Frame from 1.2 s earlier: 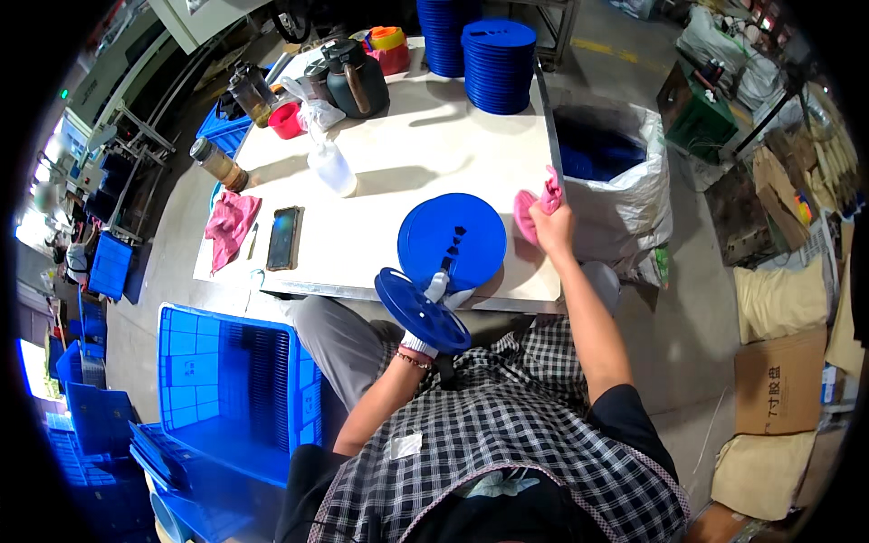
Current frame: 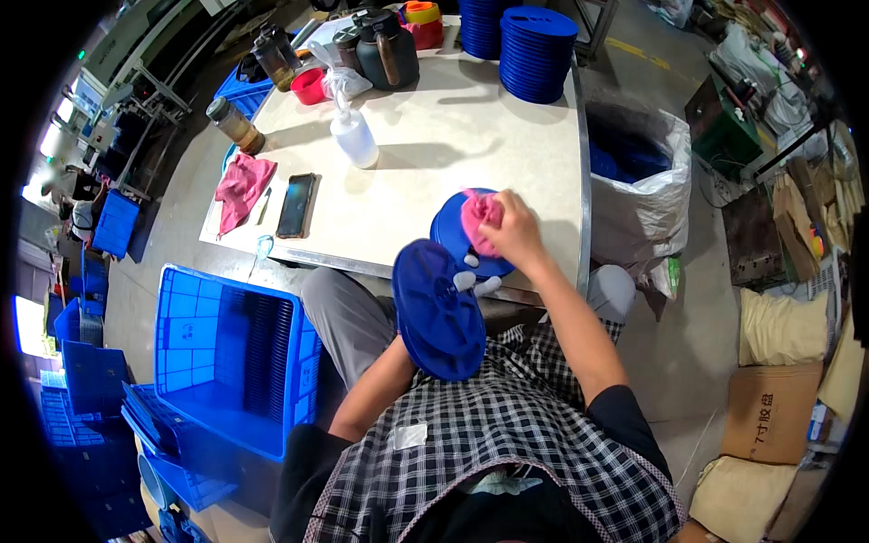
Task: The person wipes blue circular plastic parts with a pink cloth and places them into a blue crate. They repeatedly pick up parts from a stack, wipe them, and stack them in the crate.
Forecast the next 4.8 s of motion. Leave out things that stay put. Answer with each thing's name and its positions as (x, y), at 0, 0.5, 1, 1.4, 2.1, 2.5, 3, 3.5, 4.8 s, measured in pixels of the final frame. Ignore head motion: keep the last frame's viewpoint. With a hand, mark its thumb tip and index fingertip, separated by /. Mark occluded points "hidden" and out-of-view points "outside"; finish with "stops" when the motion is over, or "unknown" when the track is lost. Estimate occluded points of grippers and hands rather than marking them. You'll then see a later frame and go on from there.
pink cloth: (481, 221) (485, 203) (433, 267) (464, 285) (550, 201) (542, 222) (472, 314) (414, 272) (421, 284)
bunch of blue plastic discs: (439, 310) (413, 313) (406, 313) (396, 315) (401, 316) (416, 312) (426, 309) (443, 322) (388, 325)
left hand: (439, 269)/(459, 253) (410, 290)/(439, 268) (416, 283)/(442, 264) (420, 284)/(443, 266) (430, 279)/(443, 264) (435, 272)/(436, 258) (436, 265)/(448, 255) (454, 263)/(467, 254) (406, 294)/(422, 287)
right hand: (485, 227)/(496, 213) (477, 205)/(491, 193) (446, 255)/(445, 243) (474, 277)/(482, 266) (539, 209)/(555, 194) (539, 236)/(550, 227) (469, 315)/(472, 303) (429, 274)/(432, 264) (439, 283)/(431, 262)

